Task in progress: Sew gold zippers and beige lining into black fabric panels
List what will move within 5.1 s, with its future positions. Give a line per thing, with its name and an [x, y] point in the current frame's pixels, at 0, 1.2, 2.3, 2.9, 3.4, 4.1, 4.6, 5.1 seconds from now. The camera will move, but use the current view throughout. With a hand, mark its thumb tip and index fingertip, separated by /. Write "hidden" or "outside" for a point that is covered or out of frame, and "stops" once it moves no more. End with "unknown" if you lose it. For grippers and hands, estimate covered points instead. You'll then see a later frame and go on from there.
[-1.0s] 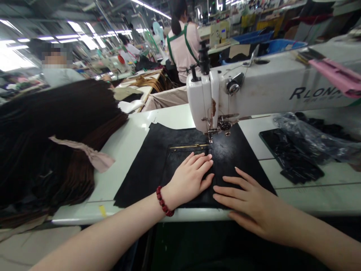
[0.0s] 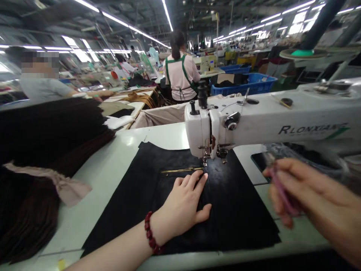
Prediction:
pink thread snips: hidden [212, 171] [212, 172] [209, 172] [211, 173] [254, 152] [307, 126] [309, 109]

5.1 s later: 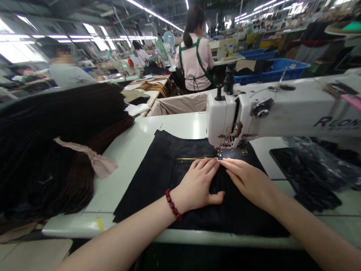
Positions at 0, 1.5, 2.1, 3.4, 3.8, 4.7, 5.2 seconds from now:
black fabric panel with gold zipper: [197, 182] [198, 174] [198, 172] [198, 171] [200, 171] [199, 169] [201, 171]
left hand: [223, 194]/[222, 163] [224, 185]/[223, 163] [223, 185]/[224, 165] [220, 177]/[226, 166] [216, 173]/[219, 168] [218, 174]/[224, 169] [223, 185]/[223, 169]
right hand: [230, 172]/[220, 163] [229, 164]/[220, 156] [229, 163]/[221, 156] [233, 178]/[223, 170] [229, 181]/[220, 170] [227, 184]/[223, 178] [236, 180]/[225, 172]

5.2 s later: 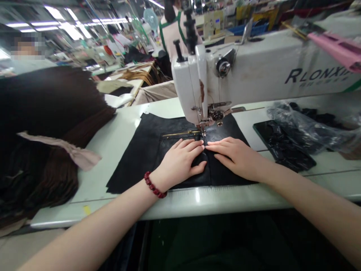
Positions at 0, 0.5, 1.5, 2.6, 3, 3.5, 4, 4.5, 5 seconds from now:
black fabric panel with gold zipper: [183, 152] [182, 154] [181, 152] [178, 154] [176, 154] [177, 153] [179, 152] stops
small black label: hidden hidden hidden hidden hidden [302, 167] [215, 166] [210, 162] [209, 163]
left hand: [206, 163]/[206, 148] [211, 205]/[210, 181] [207, 178]/[207, 158] [204, 177]/[206, 160] [204, 176]/[205, 159] [205, 177]/[206, 159] [206, 179]/[209, 163] stops
right hand: [218, 156]/[207, 150] [212, 160]/[205, 154] [211, 182]/[203, 151] [241, 191]/[233, 177] [303, 181]/[298, 172] [308, 182]/[312, 183] [221, 172]/[224, 173] [224, 175]/[210, 170] [222, 174]/[210, 168]

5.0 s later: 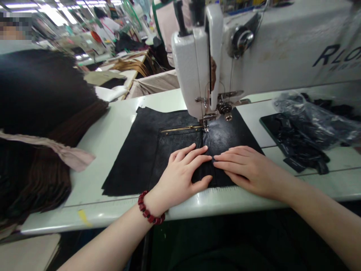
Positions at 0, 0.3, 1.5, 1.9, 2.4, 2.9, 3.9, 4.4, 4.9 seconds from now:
right hand: [229, 173]/[215, 166] [229, 172]/[215, 165] [236, 195]/[217, 185] [231, 173]/[216, 165] [226, 175]/[215, 167] [225, 160]/[213, 151] [230, 171]/[215, 165] stops

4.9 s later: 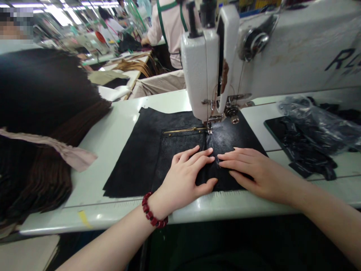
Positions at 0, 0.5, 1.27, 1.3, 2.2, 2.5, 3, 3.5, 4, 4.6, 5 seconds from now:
black fabric panel with gold zipper: [186, 152] [187, 151] [186, 147] [185, 146] [185, 132] [187, 131] [186, 131] [186, 130] [187, 133] [185, 131] [184, 127]
small black label: [218, 161] [218, 159] [218, 159] [218, 159] [215, 141] [215, 142] [213, 143] [213, 142] [212, 144] [212, 143] hidden
left hand: [215, 181]/[215, 162] [214, 181]/[215, 163] [214, 175]/[214, 156] [214, 174]/[214, 155] [212, 153]/[210, 140] [211, 154]/[210, 141] [212, 152]/[211, 140] [211, 151]/[211, 139] [211, 151]/[210, 140] [208, 153]/[214, 148] [207, 150]/[212, 145]
right hand: [234, 174]/[219, 167] [227, 163]/[215, 150] [222, 154]/[215, 142] [222, 153]/[215, 142] [220, 140]/[213, 130] [221, 145]/[212, 142] [223, 144]/[212, 140] [223, 144]/[212, 139] [224, 145]/[213, 141] [225, 146]/[213, 142] [222, 146]/[211, 139]

